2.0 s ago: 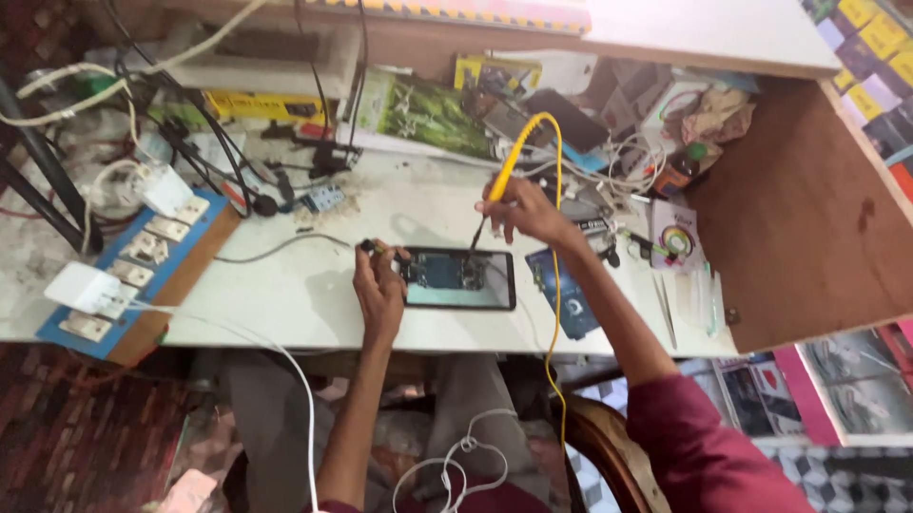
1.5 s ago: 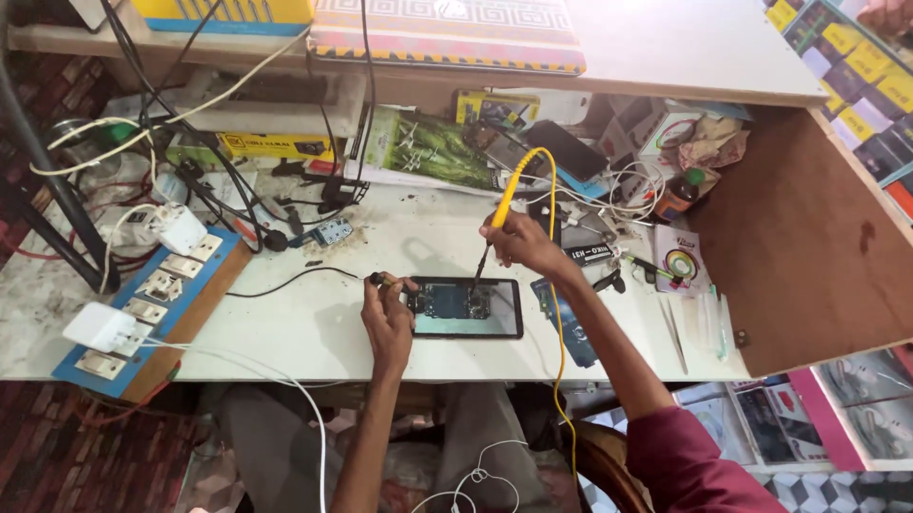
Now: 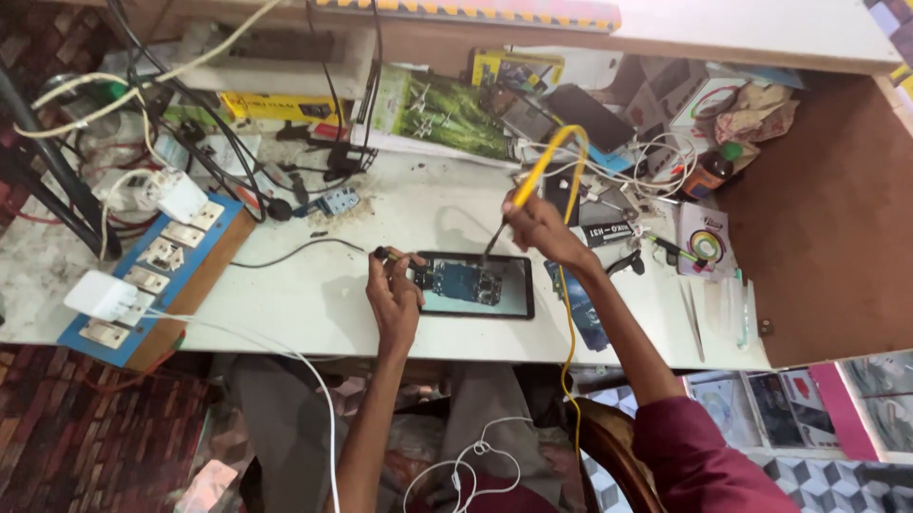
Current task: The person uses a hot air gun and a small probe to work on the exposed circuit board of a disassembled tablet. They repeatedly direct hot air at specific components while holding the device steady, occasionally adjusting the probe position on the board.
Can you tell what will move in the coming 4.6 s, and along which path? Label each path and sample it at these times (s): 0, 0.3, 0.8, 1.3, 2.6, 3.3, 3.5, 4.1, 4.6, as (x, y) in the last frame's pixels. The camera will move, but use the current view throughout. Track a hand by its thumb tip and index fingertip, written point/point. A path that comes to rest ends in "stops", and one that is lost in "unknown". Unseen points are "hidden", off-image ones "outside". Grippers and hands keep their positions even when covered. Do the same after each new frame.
yellow soldering iron: (525, 192) (599, 269) (595, 309) (579, 309) (591, 287) (589, 288) (589, 289) (660, 268) (646, 306)
right hand: (505, 205)/(508, 214) (581, 262)/(572, 273) (574, 298)/(571, 300) (553, 293)/(560, 294) (570, 277)/(568, 281) (566, 277)/(567, 280) (571, 278)/(572, 280) (648, 255)/(641, 250) (636, 290)/(634, 288)

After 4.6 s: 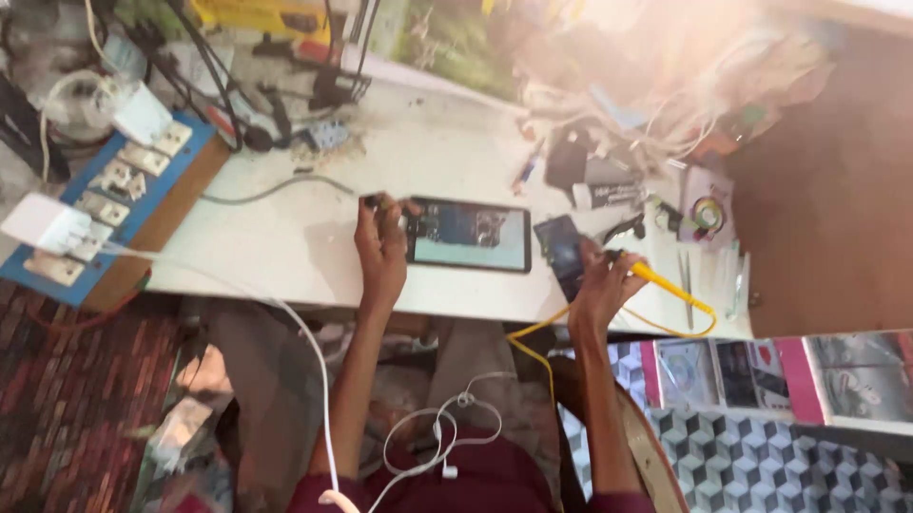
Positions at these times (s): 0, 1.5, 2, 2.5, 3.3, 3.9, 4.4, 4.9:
yellow soldering iron: (642, 271) (715, 346) (596, 256) (591, 252) (590, 246) (542, 181) (597, 248) (586, 251)
right hand: (635, 254)/(631, 251) (700, 331)/(700, 329) (590, 236)/(574, 247) (577, 234)/(561, 245) (570, 226)/(559, 239) (513, 177)/(531, 191) (583, 230)/(571, 243) (576, 232)/(565, 244)

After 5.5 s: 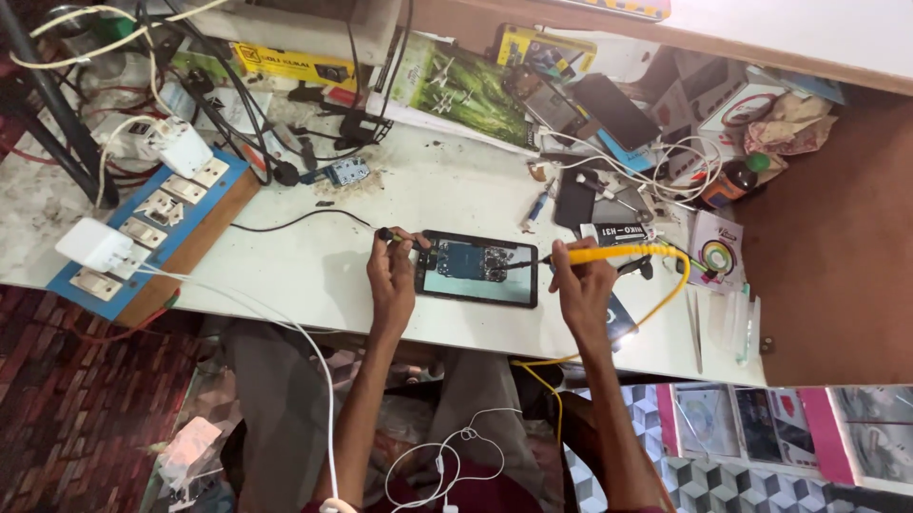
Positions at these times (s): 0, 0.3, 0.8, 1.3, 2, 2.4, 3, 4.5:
yellow soldering iron: (582, 255) (574, 224) (583, 234) (587, 261) (589, 290) (605, 306) (591, 300) (580, 303)
right hand: (557, 244)/(558, 260) (545, 220)/(552, 237) (559, 226)/(558, 233) (563, 247)/(563, 262) (568, 275)/(565, 282) (595, 287)/(590, 293) (575, 283)/(570, 292) (559, 286)/(561, 295)

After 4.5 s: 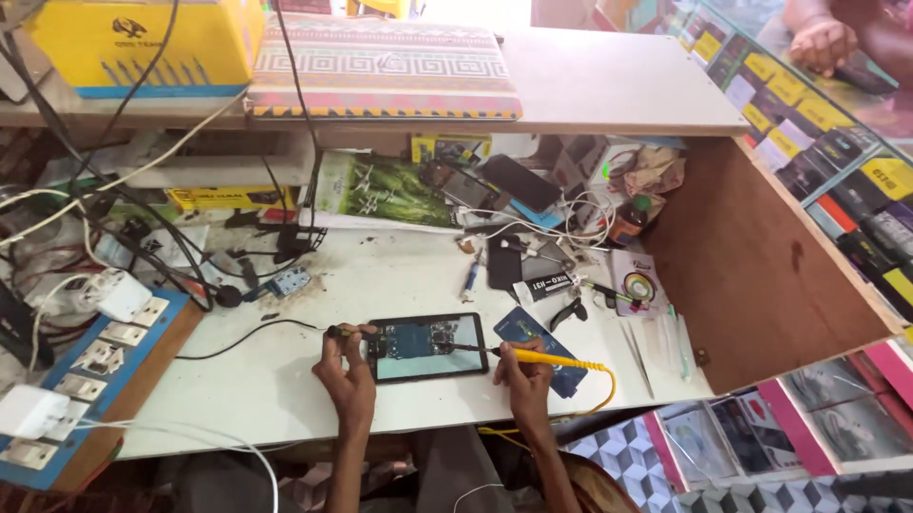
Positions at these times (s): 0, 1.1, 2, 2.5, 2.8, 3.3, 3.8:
left hand: (355, 332)/(362, 331) (353, 331)/(340, 308) (340, 323)/(324, 307) (338, 323)/(319, 302) (341, 323)/(323, 299) (363, 317)/(330, 295) (362, 323)/(330, 299)

